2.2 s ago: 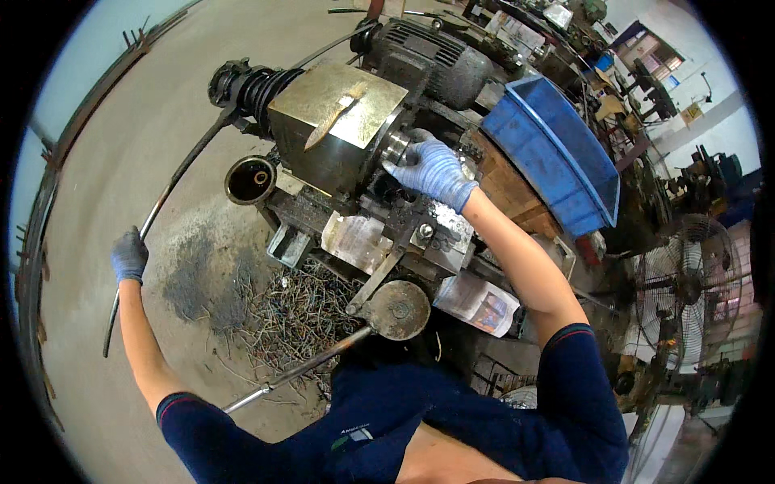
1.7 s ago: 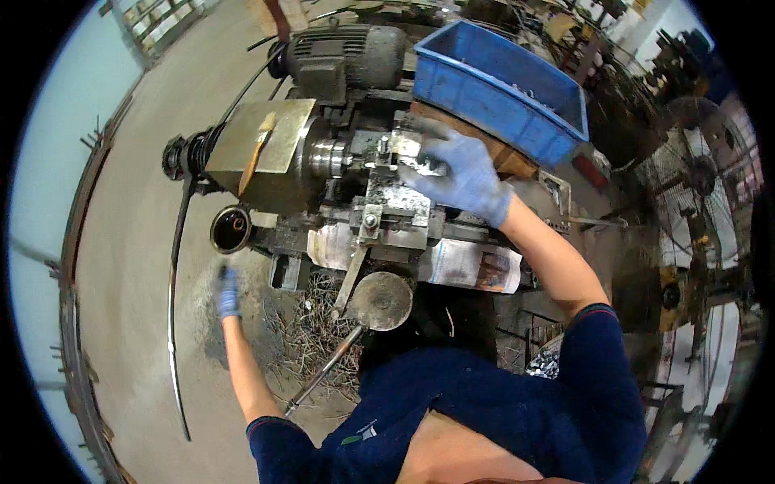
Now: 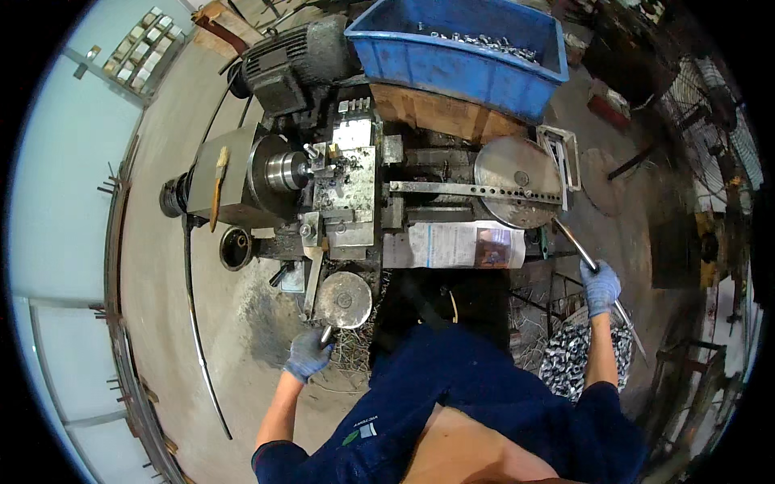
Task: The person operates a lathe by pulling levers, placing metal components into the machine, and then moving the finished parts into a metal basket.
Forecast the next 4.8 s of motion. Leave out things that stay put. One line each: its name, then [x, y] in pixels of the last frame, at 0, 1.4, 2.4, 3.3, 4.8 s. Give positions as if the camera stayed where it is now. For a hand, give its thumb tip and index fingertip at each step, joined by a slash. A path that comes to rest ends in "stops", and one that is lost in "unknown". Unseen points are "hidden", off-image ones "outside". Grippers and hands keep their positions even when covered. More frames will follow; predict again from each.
long curved clamp lever: [191, 302] [191, 302] [206, 292] [191, 273] [204, 288]
chrome feed lever with small disc: [325, 340] [311, 368] stops
long steel feed lever with large disc: [598, 273] [596, 170] stops
left hand: [333, 344]/[328, 338] [288, 279]/[283, 278] [223, 327]/[217, 332] [210, 306]/[210, 310] [217, 308]/[215, 307]
right hand: [583, 262]/[596, 266] [562, 227]/[572, 224] [293, 204]/[289, 182] [579, 148]/[586, 142] [557, 195]/[549, 192]

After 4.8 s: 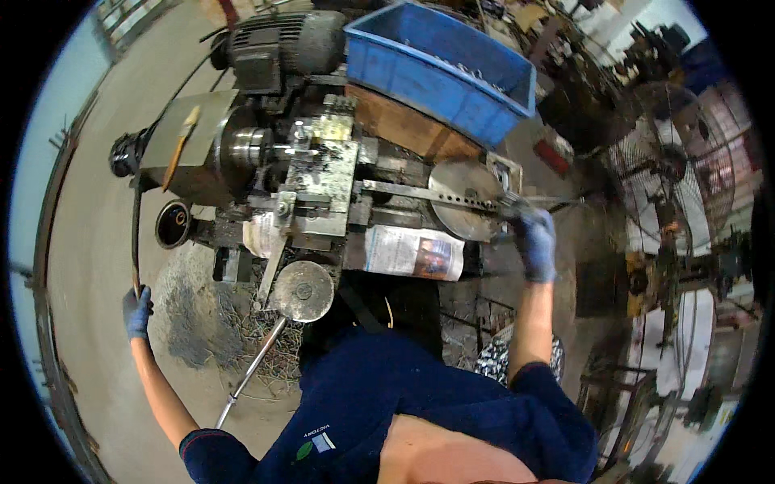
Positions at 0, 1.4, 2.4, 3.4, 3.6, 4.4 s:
long curved clamp lever: [136, 264] [120, 271] [119, 279] stops
chrome feed lever with small disc: [254, 368] [254, 368] [254, 368] [262, 340] [260, 340] [250, 367]
long steel feed lever with large disc: [557, 201] [557, 201] [557, 201] [541, 279] [537, 293] [541, 200]
left hand: [147, 289]/[144, 288] [117, 320]/[112, 314] [214, 268]/[211, 263] [269, 347]/[263, 341] [267, 346]/[260, 341] [273, 346]/[269, 333]
right hand: [515, 214]/[508, 211] [239, 137]/[268, 137] [515, 200]/[519, 203] [526, 270]/[539, 273] [519, 281]/[534, 282] [525, 198]/[543, 186]

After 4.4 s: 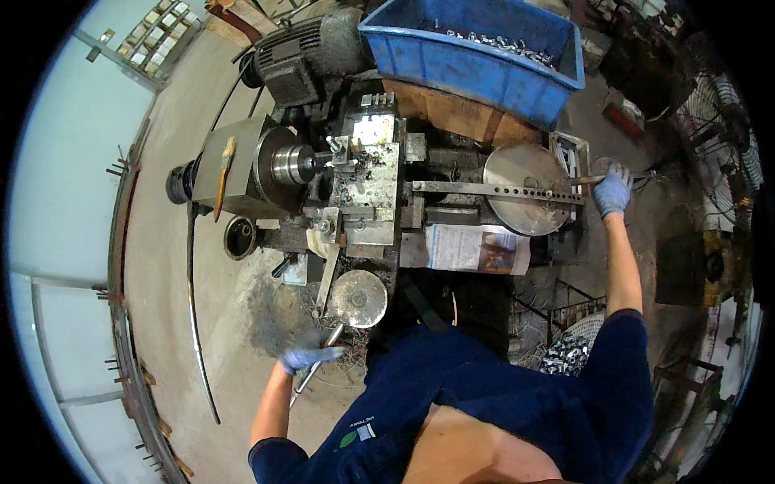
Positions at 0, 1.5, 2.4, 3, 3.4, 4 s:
long curved clamp lever: [191, 290] [191, 290] [206, 280] [202, 270] [193, 247] [193, 262]
left hand: [338, 346]/[336, 333] [188, 315]/[186, 312] [223, 307]/[222, 314] [216, 298]/[216, 298] [218, 286]/[218, 288] [210, 300]/[209, 302]
right hand: [595, 177]/[613, 162] [310, 163]/[324, 138] [310, 168]/[327, 145] [495, 72]/[508, 49] [615, 262]/[621, 259] [565, 329]/[576, 334]

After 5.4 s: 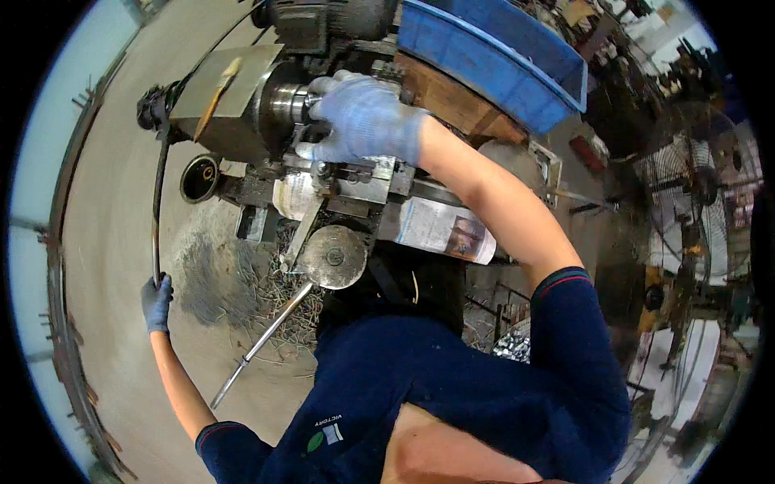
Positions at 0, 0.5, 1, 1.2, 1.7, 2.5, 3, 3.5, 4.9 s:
long curved clamp lever: [155, 230] [154, 236] [131, 214] [135, 203] [144, 224] stops
chrome feed lever with small disc: [266, 338] [266, 338] [266, 338] [266, 338] [266, 338] [266, 338] [289, 298] [291, 298] [274, 323]
long steel feed lever with large disc: [584, 200] [584, 200] [584, 200] [584, 200] [584, 200] [591, 241] [563, 291] [588, 219] [590, 210]
lathe carriage with tool slide: [361, 169] [361, 169] [361, 169] [361, 169] [361, 169] [358, 149] [359, 141] [364, 142] [368, 144]
left hand: [167, 276]/[165, 274] [168, 275]/[165, 280] [126, 268]/[122, 261] [128, 260]/[123, 257] [250, 229]/[246, 222] [281, 297]/[278, 280] [303, 302]/[298, 292] [305, 304]/[298, 299] [252, 222]/[244, 223]
right hand: [313, 153]/[322, 117] [277, 124]/[308, 107] [279, 103]/[314, 102] [283, 99]/[311, 95] [527, 169]/[535, 170] [570, 232]/[582, 232] [546, 275]/[557, 281] [574, 215]/[589, 211] [538, 260]/[543, 263]

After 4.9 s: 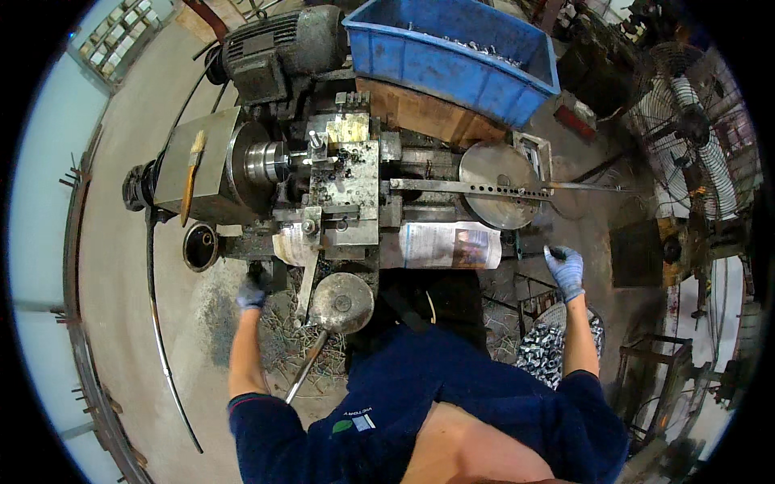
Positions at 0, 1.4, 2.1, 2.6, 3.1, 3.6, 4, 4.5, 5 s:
long curved clamp lever: [153, 299] [165, 293] [162, 248] [162, 266] [164, 282] [166, 296] [174, 303] [171, 299] [148, 293]
small metal fitting: hidden hidden hidden hidden [539, 318] [457, 214] hidden hidden hidden
left hand: [258, 277]/[251, 279] [184, 318]/[183, 320] [174, 313]/[177, 316] unknown
right hand: [545, 249]/[550, 250] [337, 113]/[381, 105] [601, 239]/[604, 239] [541, 321]/[550, 324] [541, 316]/[551, 323] [459, 241]/[452, 219] [288, 197]/[291, 171] [258, 196]/[272, 161] [266, 196]/[281, 160]

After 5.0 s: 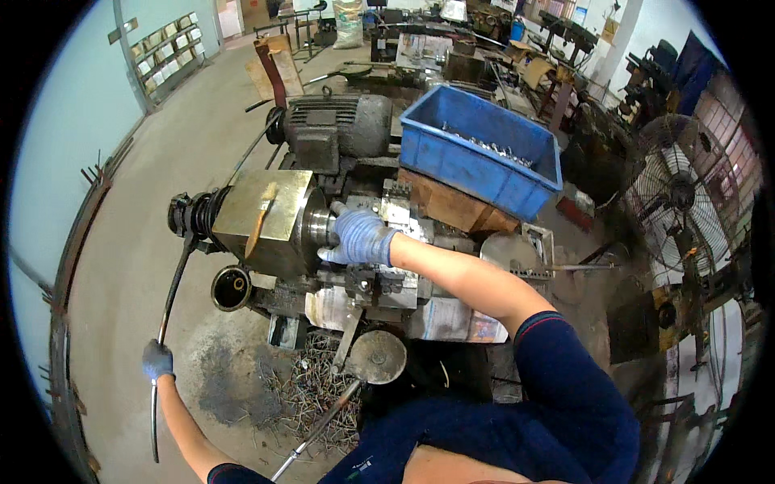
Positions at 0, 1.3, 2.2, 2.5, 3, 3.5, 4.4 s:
long curved clamp lever: [167, 312] [185, 329] [185, 329] [185, 329] [185, 329] [185, 329] [194, 332]
chrome feed lever with small disc: [321, 427] [335, 407] [343, 400] [335, 418] stops
long steel feed lever with large disc: [581, 267] [588, 303] [591, 298] [575, 257] stops
lathe carriage with tool slide: [394, 271] [400, 256] [389, 258] [392, 255] stops
left hand: [161, 342]/[157, 339] [338, 413]/[328, 407] [335, 413]/[327, 405] [312, 390]/[310, 381] [283, 328]/[272, 330] [258, 333]/[255, 331] [204, 375]/[199, 383]
right hand: [325, 254]/[339, 226] [572, 301]/[582, 299] [572, 293]/[582, 290] [556, 265]/[569, 250] [537, 324]/[546, 323] [464, 240]/[468, 227] [333, 259]/[332, 235]

